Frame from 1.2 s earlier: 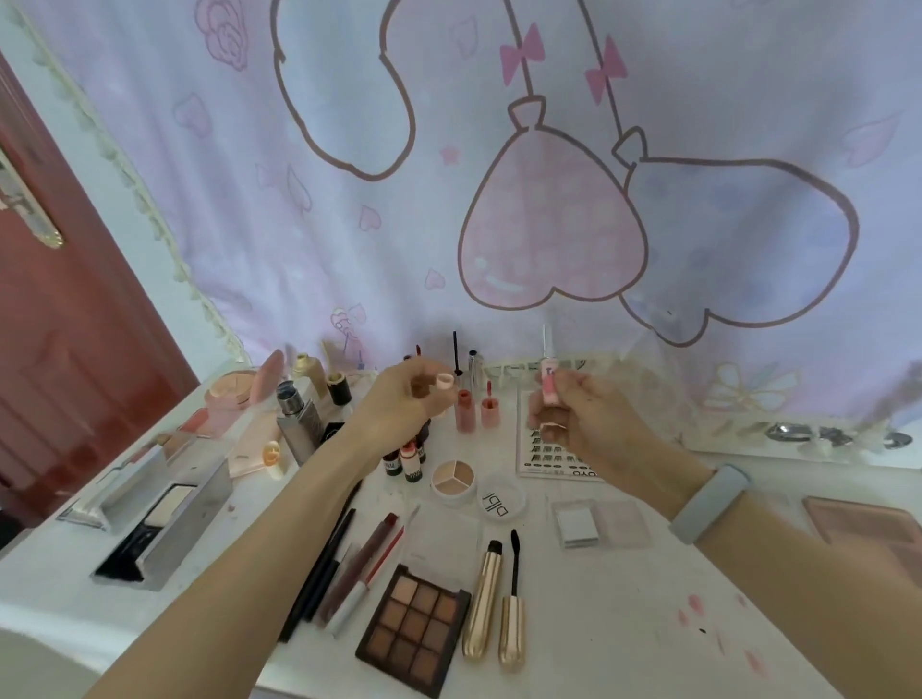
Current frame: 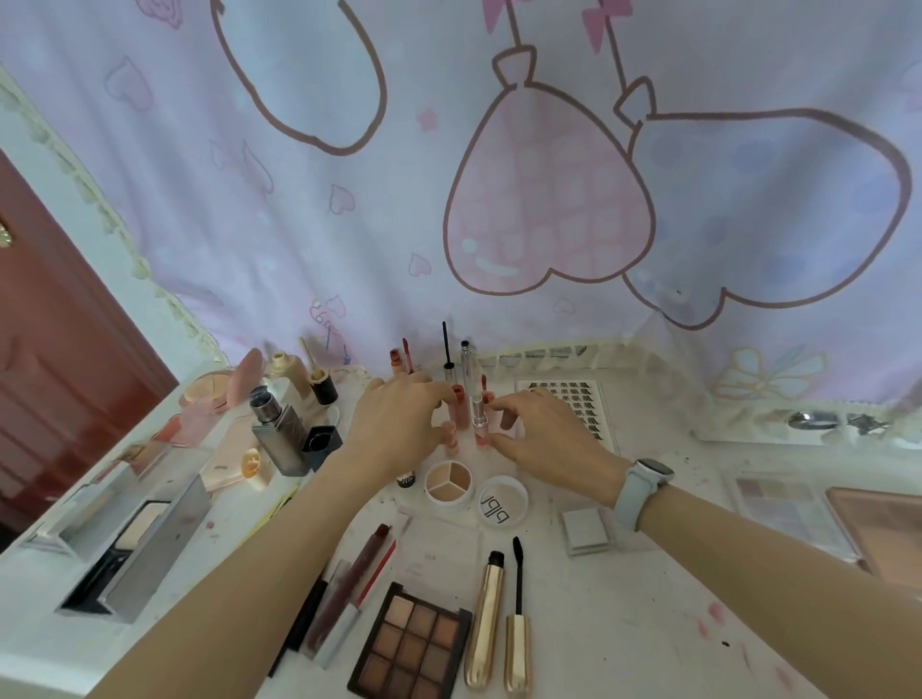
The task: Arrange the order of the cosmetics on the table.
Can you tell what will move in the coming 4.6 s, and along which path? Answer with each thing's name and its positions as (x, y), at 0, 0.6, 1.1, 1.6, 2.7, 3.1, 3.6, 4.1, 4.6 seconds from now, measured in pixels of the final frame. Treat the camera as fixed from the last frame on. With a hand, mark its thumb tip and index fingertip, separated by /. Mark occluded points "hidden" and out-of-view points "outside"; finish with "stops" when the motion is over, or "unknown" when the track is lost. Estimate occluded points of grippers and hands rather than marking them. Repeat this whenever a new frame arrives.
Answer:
white nine-pan eyeshadow palette with clear lid: (789, 512) (789, 512) (796, 533) (756, 576) (780, 617) (697, 614) (588, 603) (595, 613) (595, 613)
pinkish-brown contour palette: (882, 530) (882, 530) (882, 530) (882, 530) (882, 530) (882, 530) (882, 530) (867, 519) outside
left hand: (456, 419)/(459, 389) (719, 562)/(712, 514) (736, 615)/(731, 575) (824, 666)/(727, 494) (818, 672)/(783, 534) (721, 677)/(649, 522) (672, 677)/(647, 581) outside/(902, 593) outside/(841, 527)
right hand: (477, 424)/(482, 396) (775, 539)/(754, 486) (778, 578)/(751, 479) (815, 618)/(779, 508) (798, 571)/(752, 530) (808, 581)/(769, 539) (719, 576)/(696, 521) (826, 533)/(853, 475) outside/(904, 539)

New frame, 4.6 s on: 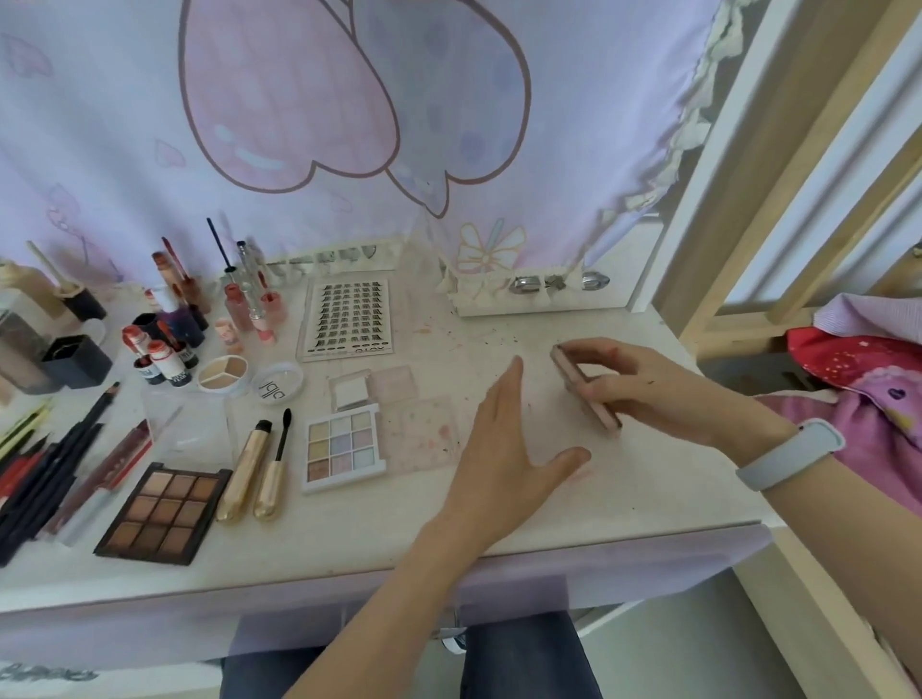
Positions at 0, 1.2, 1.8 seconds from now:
pinkish-brown contour palette: (586, 388) (516, 380) (511, 368)
left hand: (588, 448)/(521, 351) (512, 414)/(469, 343) (503, 384)/(477, 322)
right hand: (572, 391)/(553, 351) (587, 315)/(570, 324) (591, 299)/(570, 311)

